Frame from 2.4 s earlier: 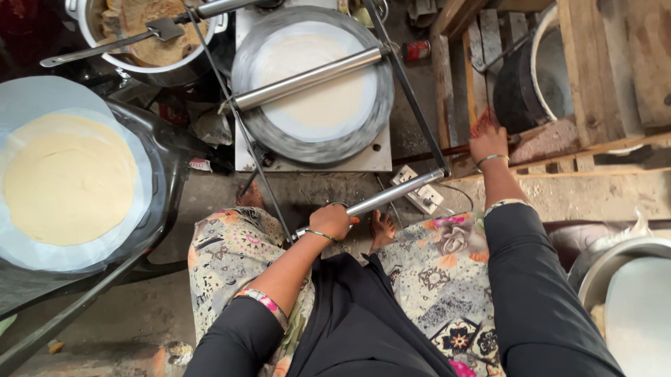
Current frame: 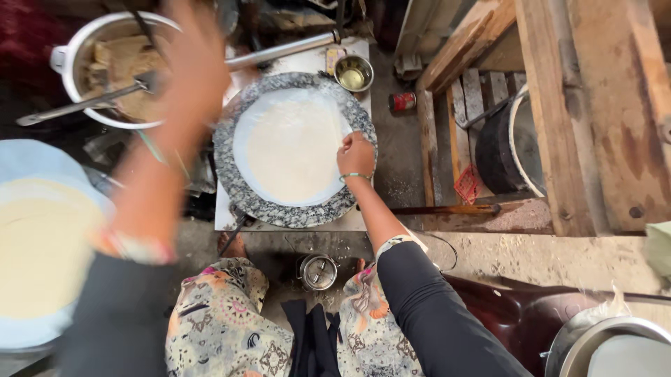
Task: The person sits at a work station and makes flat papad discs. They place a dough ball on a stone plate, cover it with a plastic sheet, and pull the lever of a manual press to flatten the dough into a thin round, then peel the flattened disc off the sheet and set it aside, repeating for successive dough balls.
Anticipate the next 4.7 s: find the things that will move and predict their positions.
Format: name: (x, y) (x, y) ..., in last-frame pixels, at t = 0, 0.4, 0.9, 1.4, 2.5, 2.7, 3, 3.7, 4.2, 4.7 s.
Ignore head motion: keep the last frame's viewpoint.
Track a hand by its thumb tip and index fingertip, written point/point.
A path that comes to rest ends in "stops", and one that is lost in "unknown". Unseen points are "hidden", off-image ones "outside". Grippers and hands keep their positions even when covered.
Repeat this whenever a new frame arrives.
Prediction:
press lever with steel roller: (278, 51) (237, 80) stops
round translucent plastic sheet: (294, 146) (307, 134) (255, 145) (280, 135) (281, 157) (281, 164) (285, 160) (287, 156) stops
round translucent plastic sheet: (294, 148) (294, 148) (236, 160) (257, 155) (281, 162) (282, 172) (272, 183) (280, 182) stops
flat papad dough disc: (296, 147) (296, 147) (247, 159) (263, 151) (280, 161) (280, 172) (273, 186) (287, 181) stops
left hand: (261, 96)/(236, 61) (276, 212)/(278, 208) (249, 177)/(252, 174) (239, 178)/(241, 179) (252, 185)/(252, 179) (250, 199)/(242, 193) (258, 205)/(234, 184) (298, 206)/(282, 180) (304, 206)/(281, 176) (306, 207)/(287, 181)
right hand: (342, 147)/(345, 144) (299, 172)/(297, 170) (255, 211)/(257, 205) (326, 139)/(329, 138) (273, 191)/(268, 189) (275, 201)/(277, 200) (298, 173)/(303, 174) (313, 158)/(316, 158) (315, 157)/(320, 157) (318, 157)/(322, 157)

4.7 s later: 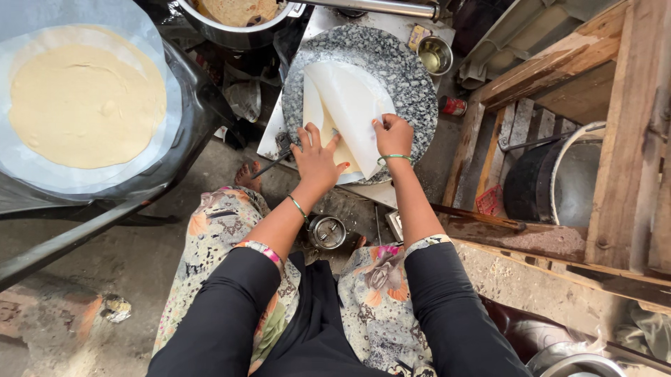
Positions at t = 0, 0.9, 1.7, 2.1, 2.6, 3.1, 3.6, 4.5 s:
round translucent plastic sheet: (351, 108) (354, 106) (356, 103) (358, 102) (362, 100) (366, 98) (373, 95) (457, 93)
round translucent plastic sheet: (329, 132) (331, 130) (332, 127) (332, 126) (335, 126) (338, 125) (341, 125) (341, 116)
flat papad dough disc: (335, 134) (337, 134) (338, 129) (337, 127) (338, 125) (341, 125) (342, 123) (344, 118)
left hand: (345, 165)/(336, 134) (348, 165)/(340, 133) (347, 159)/(333, 132) (346, 158)/(332, 128) (345, 138)/(334, 105) (351, 145)/(340, 111) (354, 147)/(345, 113) (300, 108)/(297, 108)
right hand: (375, 121)/(378, 123) (381, 119)/(386, 119) (391, 114)/(394, 114) (396, 109)/(400, 109) (395, 103)/(399, 100) (402, 103)/(408, 100) (414, 103)/(418, 103) (508, 115)/(512, 109)

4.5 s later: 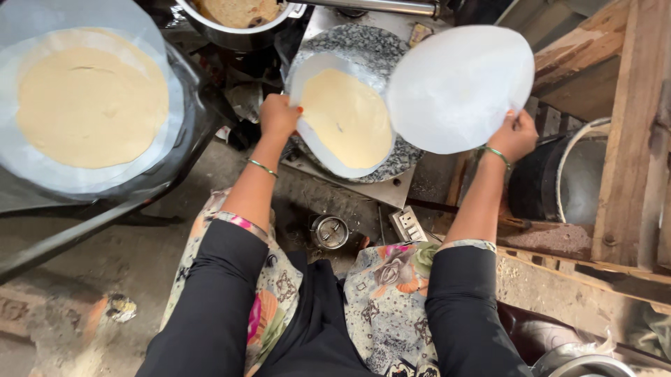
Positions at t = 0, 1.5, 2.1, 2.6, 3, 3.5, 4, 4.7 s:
round translucent plastic sheet: (459, 90) (365, 104) (365, 107) stops
round translucent plastic sheet: (342, 115) (94, 90) stops
flat papad dough disc: (345, 117) (94, 83) stops
left hand: (301, 108)/(298, 108) (322, 111)/(316, 127) (364, 183)/(351, 154) (363, 187)/(352, 154) (365, 186)/(353, 153) (365, 186)/(353, 153) (367, 185)/(353, 160) (367, 185)/(353, 162)
right hand: (512, 111)/(515, 105) (418, 117)/(419, 121) (418, 120)/(426, 120) (377, 129)/(384, 105) (387, 125)/(380, 113) (393, 126)/(379, 116) (373, 116)/(374, 90) (395, 127)/(383, 109)

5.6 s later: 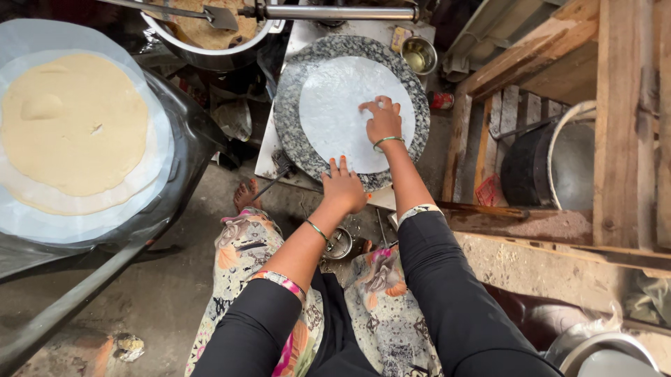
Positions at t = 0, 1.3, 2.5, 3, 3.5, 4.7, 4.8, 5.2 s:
round translucent plastic sheet: (613, 364) outside outside outside hidden (291, 72) (297, 70) (282, 50)
left hand: (365, 195)/(350, 169) (312, 178)/(307, 173) (300, 193)/(297, 188) (310, 200)/(308, 195) (496, 326)/(540, 260) (289, 129)/(286, 120) (291, 126)/(289, 116) (282, 120)/(280, 111)
right hand: (373, 122)/(358, 107) outside (528, 370)/(549, 376) outside unknown

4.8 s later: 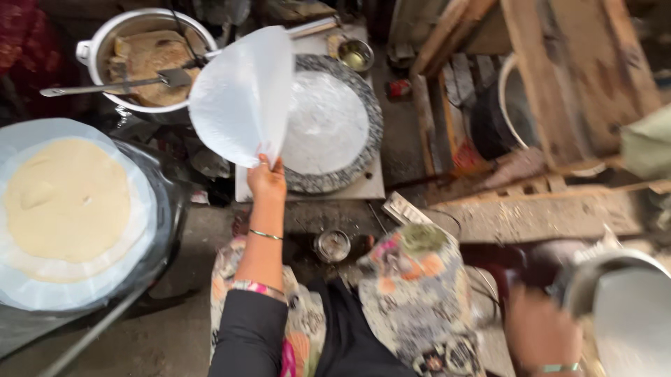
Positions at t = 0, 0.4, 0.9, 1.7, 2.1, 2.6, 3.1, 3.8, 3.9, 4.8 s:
round translucent plastic sheet: (243, 97) (225, 92) (231, 97) (232, 86) (224, 86) (254, 80) (333, 113) (319, 107) (311, 113) (298, 121)
left hand: (259, 151)/(256, 142) (249, 148)/(246, 140) (250, 149)/(247, 142) (250, 143)/(248, 134) (243, 144)/(241, 135) (253, 136)/(250, 128) (284, 147)/(289, 138) (278, 145)/(277, 142) (267, 142)/(271, 134) (259, 146)/(258, 136)
right hand: (509, 288)/(520, 296) (378, 65)/(380, 69) (348, 41)/(358, 52) (322, 111)/(336, 90) (312, 164)/(305, 134) (294, 163)/(291, 137) (317, 146)/(328, 105) (284, 170)/(298, 137) (327, 168)/(342, 145) (577, 366)/(565, 339)

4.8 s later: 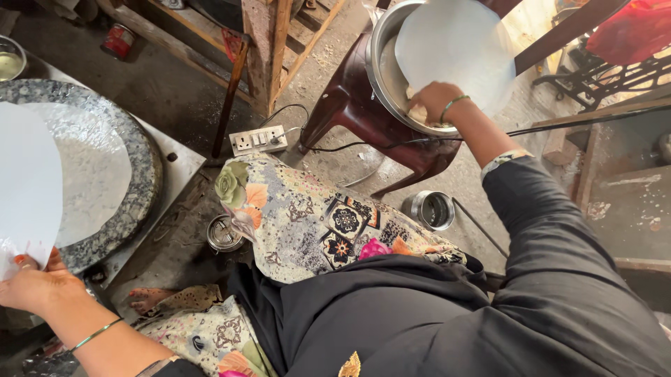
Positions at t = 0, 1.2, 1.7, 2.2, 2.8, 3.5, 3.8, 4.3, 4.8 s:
round translucent plastic sheet: (16, 183) outside outside outside outside outside outside outside outside
dough ball: (418, 111) (369, 28) (36, 123) (6, 151) (32, 163) (31, 156) (29, 157) (27, 162) (21, 164)
left hand: (10, 251)/outside (13, 247)/(5, 241) outside outside outside outside outside outside outside
right hand: (431, 117)/(413, 108) (369, 26)/(361, 12) (51, 138)/(20, 123) (9, 190)/outside (46, 187)/(28, 150) (12, 198)/outside (31, 189)/(6, 160) (15, 180)/(1, 141) (51, 195)/(35, 165)

